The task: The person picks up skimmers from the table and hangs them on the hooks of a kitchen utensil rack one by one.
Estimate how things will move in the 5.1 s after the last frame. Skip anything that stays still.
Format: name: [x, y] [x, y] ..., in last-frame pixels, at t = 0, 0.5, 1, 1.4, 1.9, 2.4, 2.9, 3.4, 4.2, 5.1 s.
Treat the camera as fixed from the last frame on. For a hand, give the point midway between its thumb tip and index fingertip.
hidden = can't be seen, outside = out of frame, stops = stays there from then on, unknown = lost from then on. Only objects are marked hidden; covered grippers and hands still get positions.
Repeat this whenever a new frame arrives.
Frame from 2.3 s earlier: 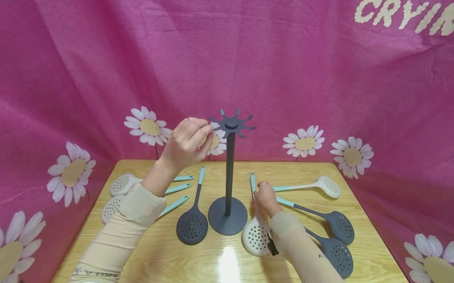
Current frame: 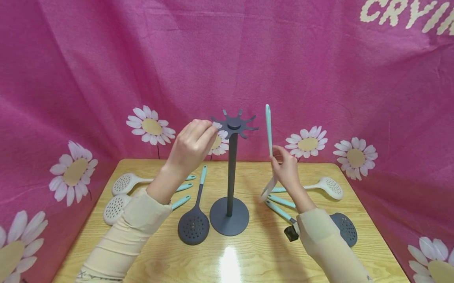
white skimmer with mint handle: [272, 171] [267, 164] [265, 163] [261, 165] [251, 168] [246, 170] stops
dark gray skimmer with mint handle: [292, 221] [292, 221] [292, 221] [292, 221] [292, 221] [292, 221] [292, 221] [292, 221] [292, 221] [317, 238]
right hand: [272, 152] [268, 150] [266, 152] [264, 156] [253, 160] [249, 161] [249, 160] [256, 161] [278, 186] [283, 211]

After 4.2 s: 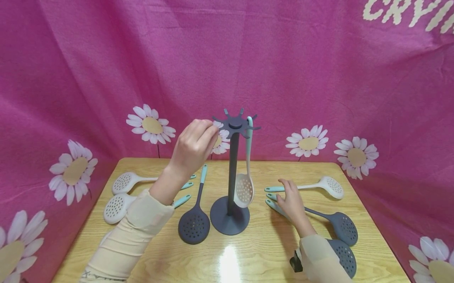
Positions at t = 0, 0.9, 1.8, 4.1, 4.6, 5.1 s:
dark gray skimmer with mint handle: [331, 246] [318, 238] [317, 237] [288, 176] [280, 174] [271, 174]
right hand: [278, 185] [283, 211] [285, 211] [279, 154] [269, 152] [263, 152]

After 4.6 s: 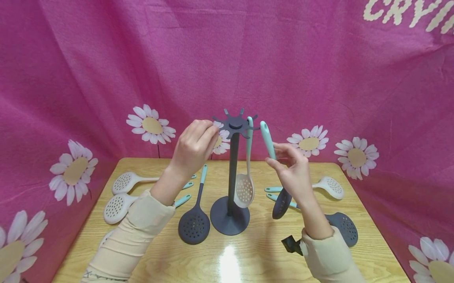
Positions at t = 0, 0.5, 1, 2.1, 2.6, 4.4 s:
dark gray skimmer with mint handle: [280, 175] [272, 174] [266, 174] [253, 176] stops
right hand: [269, 152] [263, 153] [258, 153] [250, 155] [251, 156] [289, 191]

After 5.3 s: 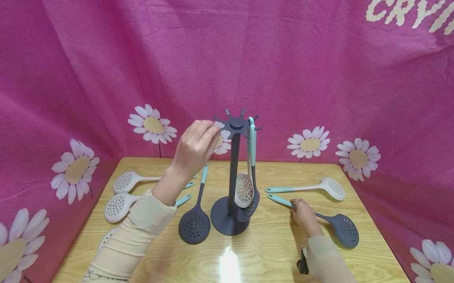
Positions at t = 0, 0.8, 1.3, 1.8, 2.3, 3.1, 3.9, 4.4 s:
dark gray skimmer with mint handle: [321, 216] [320, 217] [320, 214] [313, 204] [301, 191] [291, 183] [274, 186] [264, 187]
right hand: [291, 203] [292, 203] [294, 199] [291, 188] [285, 177] [283, 166] [271, 168] [261, 171]

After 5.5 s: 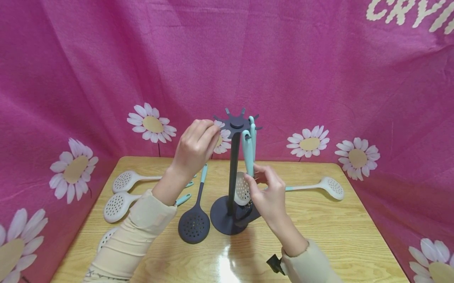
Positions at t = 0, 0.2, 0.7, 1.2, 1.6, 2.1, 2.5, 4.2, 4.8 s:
dark gray skimmer with mint handle: [254, 157] [254, 157] [254, 157] [254, 157] [254, 157] [254, 157] [254, 157] [254, 157] [252, 176]
left hand: [223, 130] [223, 130] [223, 130] [222, 130] [222, 130] [219, 132] [218, 155] [225, 203] [228, 203]
right hand: [249, 170] [248, 169] [247, 170] [247, 169] [247, 169] [274, 167] [277, 180] [242, 220] [242, 218]

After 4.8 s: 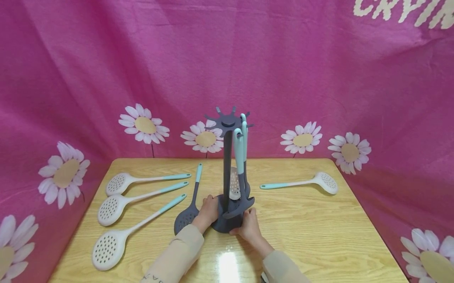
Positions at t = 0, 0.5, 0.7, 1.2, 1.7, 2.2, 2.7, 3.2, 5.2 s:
dark gray skimmer with mint handle: [245, 174] [246, 173] [242, 187] [243, 186] [242, 186] [242, 186] [242, 186] [244, 175] [244, 172]
dark gray skimmer with mint handle: [241, 181] [244, 180] [246, 178] [248, 177] [249, 178] [248, 177] [249, 177] [250, 176] [253, 173]

